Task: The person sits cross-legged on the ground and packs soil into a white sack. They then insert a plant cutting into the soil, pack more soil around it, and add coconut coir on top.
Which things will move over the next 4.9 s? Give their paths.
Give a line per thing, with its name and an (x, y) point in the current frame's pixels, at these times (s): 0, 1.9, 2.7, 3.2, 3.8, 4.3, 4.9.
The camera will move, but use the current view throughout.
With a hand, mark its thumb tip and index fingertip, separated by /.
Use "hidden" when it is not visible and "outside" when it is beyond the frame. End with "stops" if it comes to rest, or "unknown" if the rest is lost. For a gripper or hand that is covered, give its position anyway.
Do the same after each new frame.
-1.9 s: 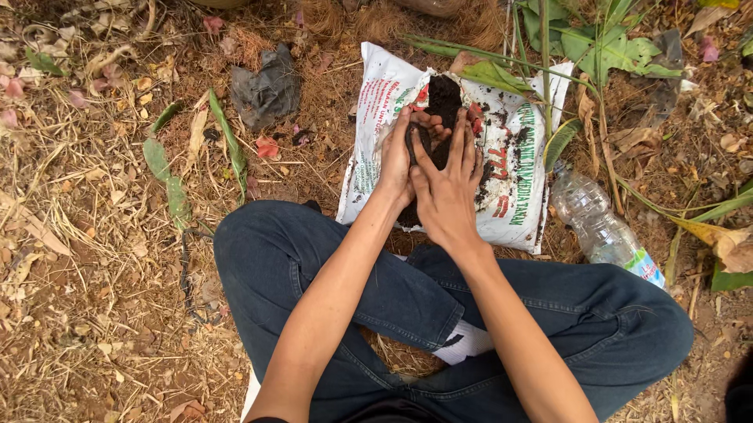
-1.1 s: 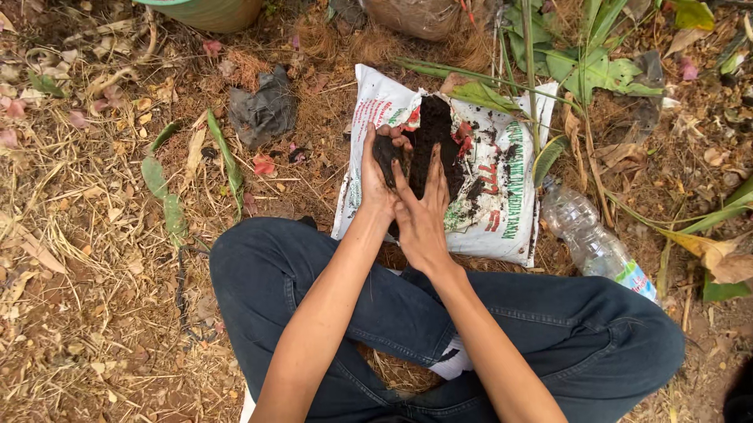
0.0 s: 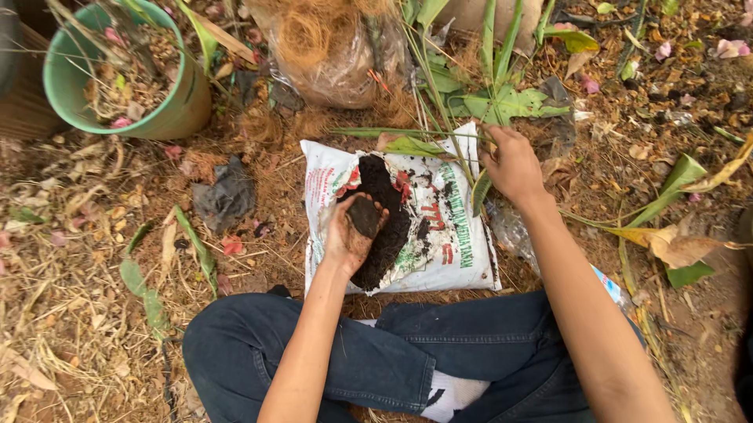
dark soil ball: (364, 216) (354, 228) (348, 231) (355, 229) (350, 225) stops
yellow-edged snake plant leaf: (480, 192) (480, 192) (480, 192) (533, 139) (600, 120) (581, 143) (581, 143)
green leaf with brown tip: (412, 146) (412, 146) (412, 146) (412, 146) (412, 146) (412, 146) (610, 69)
left hand: (340, 199)/(363, 197) (343, 203)/(352, 203) stops
right hand: (484, 156)/(486, 128) outside (534, 186)/(525, 163) (536, 151)/(534, 137) (608, 131)/(609, 120) (518, 156)/(525, 129) (571, 129)/(596, 105)

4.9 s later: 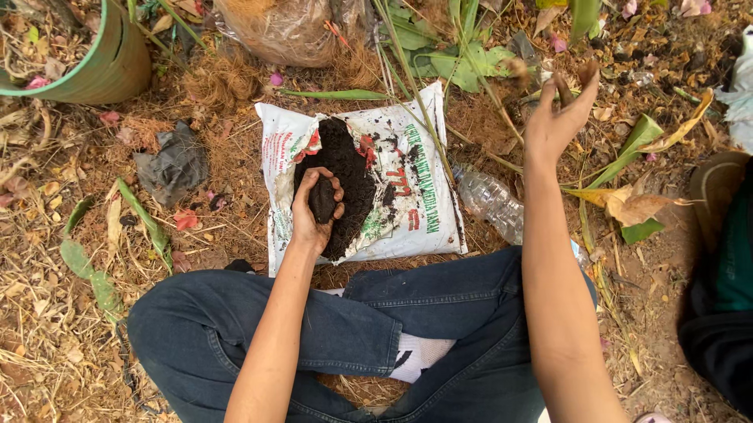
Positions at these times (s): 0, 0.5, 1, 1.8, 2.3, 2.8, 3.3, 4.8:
dark soil ball: (321, 199) (318, 199) (320, 202) (321, 207) (318, 211) (328, 207) (345, 208) (354, 214)
long-stemmed plant cutting: (408, 80) (408, 80) (408, 80) (393, 60) (515, 69) (479, 92) (379, 116) (351, 123)
green leaf with brown tip: (585, 18) (537, 17) (537, 17) (537, 17) (537, 17) hidden hidden hidden
left hand: (315, 173)/(325, 176) (312, 173)/(323, 176) (313, 177)/(325, 179) (313, 181)/(326, 186) (312, 183)/(325, 186) (312, 182)/(337, 183) (337, 183)/(362, 180) (354, 209)/(365, 170)
right hand: (544, 86)/(570, 60) (439, 153)/(441, 143) (484, 153)/(488, 124) (432, 143)/(435, 130) (506, 115)/(506, 107) (447, 131)/(460, 117) (363, 178)/(371, 143) (353, 223)/(366, 194)

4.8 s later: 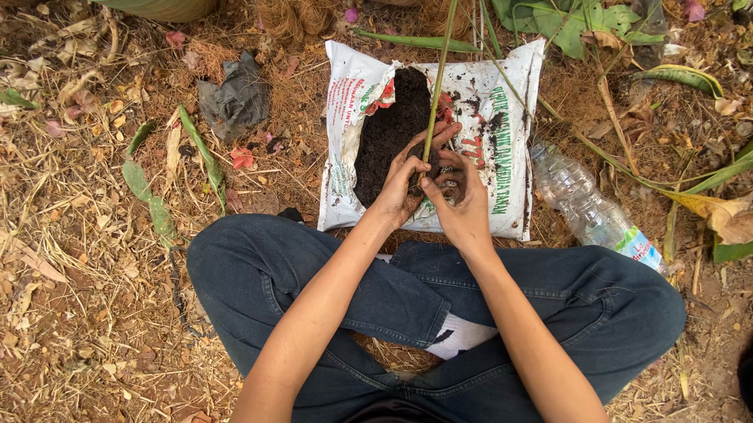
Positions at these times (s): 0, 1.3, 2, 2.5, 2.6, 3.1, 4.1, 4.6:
dark soil ball: (424, 174) (444, 168) (430, 171) (428, 172) (424, 169) (400, 167) (393, 170) (403, 168)
long-stemmed plant cutting: (441, 68) (452, 81) (437, 80) (422, 80) (419, 80) (400, 82) (395, 75) (407, 81)
left hand: (425, 169)/(445, 126) (436, 151)/(457, 146) (412, 132)/(456, 141) (415, 142)/(430, 156) (417, 145)/(431, 158) (379, 132)/(406, 151) (376, 129)/(399, 143) (389, 131)/(410, 146)
right hand: (421, 183)/(441, 154) (433, 179)/(437, 159) (428, 179)/(439, 158) (422, 184)/(431, 160) (424, 186)/(430, 162) (420, 198)/(434, 166) (388, 224)/(406, 173) (410, 206)/(415, 171)

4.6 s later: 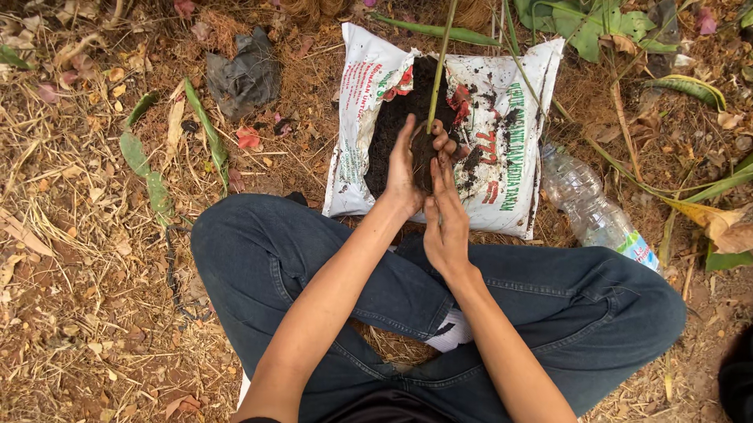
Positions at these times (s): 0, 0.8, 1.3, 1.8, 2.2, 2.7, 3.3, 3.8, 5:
dark soil ball: (422, 155) (433, 155) (431, 159) (428, 158) (428, 166) (425, 165) (431, 173) (429, 165) (425, 164)
long-stemmed plant cutting: (441, 63) (449, 66) (459, 60) (457, 54) (458, 43) (457, 44) (458, 50) (451, 53) (452, 61)
left hand: (411, 115)/(431, 133) (428, 120)/(444, 137) (433, 132)/(466, 124) (421, 125)/(452, 119) (426, 134)/(456, 129) (424, 134)/(452, 125) (434, 132)/(440, 150) (426, 127)/(437, 146) (427, 132)/(454, 127)
right hand: (427, 195)/(435, 159) (426, 186)/(424, 166) (427, 185)/(427, 154) (427, 192)/(431, 156) (421, 193)/(419, 161) (419, 187)/(416, 152) (468, 203)/(470, 171) (410, 227)/(435, 183) (422, 198)/(428, 158)

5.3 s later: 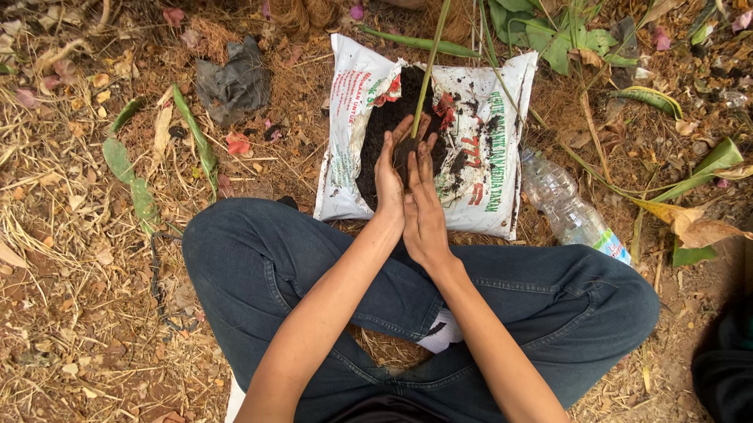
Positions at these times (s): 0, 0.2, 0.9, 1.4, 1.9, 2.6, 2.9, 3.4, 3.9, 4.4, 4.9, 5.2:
dark soil ball: (406, 159) (405, 160) (415, 163) (410, 163) (424, 167) (414, 168) (419, 171) (419, 170) (424, 165) (427, 161) (425, 154) (430, 163)
long-stemmed plant cutting: (431, 66) (435, 66) (441, 60) (438, 61) (445, 67) (439, 71) (446, 70) (442, 73) (440, 74) (440, 73) (438, 71) (445, 74)
left hand: (387, 134)/(415, 121) (386, 135)/(414, 123) (408, 135)/(432, 128) (404, 132)/(433, 119) (419, 137)/(444, 133) (414, 138)/(434, 141) (418, 138)/(447, 140) (422, 133)/(432, 147) (422, 121)/(428, 141) (419, 119)/(428, 140) (418, 119)/(428, 138) (421, 123)/(440, 141)
right hand: (408, 191)/(413, 153) (409, 188)/(407, 154) (416, 178)/(413, 145) (416, 179)/(414, 144) (418, 181)/(421, 142) (413, 189)/(408, 154) (413, 191)/(413, 157) (415, 192)/(411, 161) (434, 196)/(463, 158) (420, 207)/(442, 161) (415, 214)/(429, 168) (437, 189)/(446, 171)

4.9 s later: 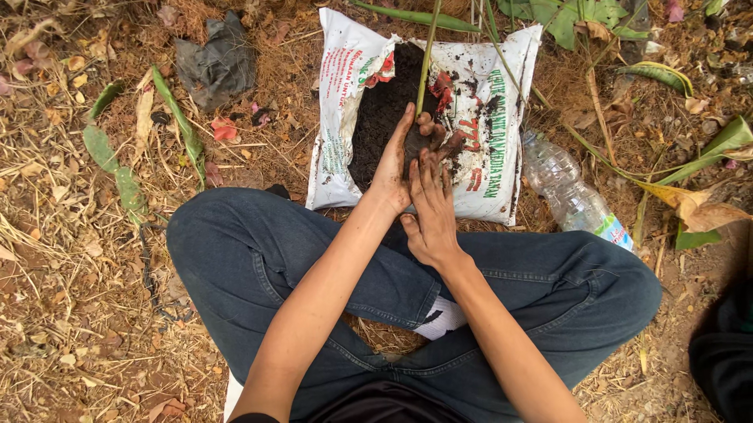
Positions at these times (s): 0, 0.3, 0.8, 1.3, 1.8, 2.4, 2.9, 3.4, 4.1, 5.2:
dark soil ball: (415, 146) (421, 154) (418, 153) (424, 153) (426, 153) (425, 154) (422, 157) (430, 154) (414, 153) (422, 157)
long-stemmed plant cutting: (427, 56) (435, 60) (434, 65) (439, 62) (440, 65) (437, 68) (439, 65) (446, 67) (430, 65) (434, 66)
left hand: (407, 108)/(418, 128) (411, 112)/(431, 131) (410, 117)/(430, 130) (421, 118)/(436, 136) (422, 118)/(437, 135) (421, 119)/(435, 139) (419, 122)/(433, 140) (423, 121)/(450, 138) (414, 126)/(424, 137) (413, 118)/(439, 132)
right hand: (405, 208)/(420, 160) (427, 182)/(436, 163) (425, 167)/(431, 158) (428, 165)/(432, 157) (437, 160)/(435, 145) (449, 153)/(448, 142) (654, 177)/(670, 153) (416, 229)/(432, 173) (392, 216)/(410, 165) (419, 204)/(432, 164)

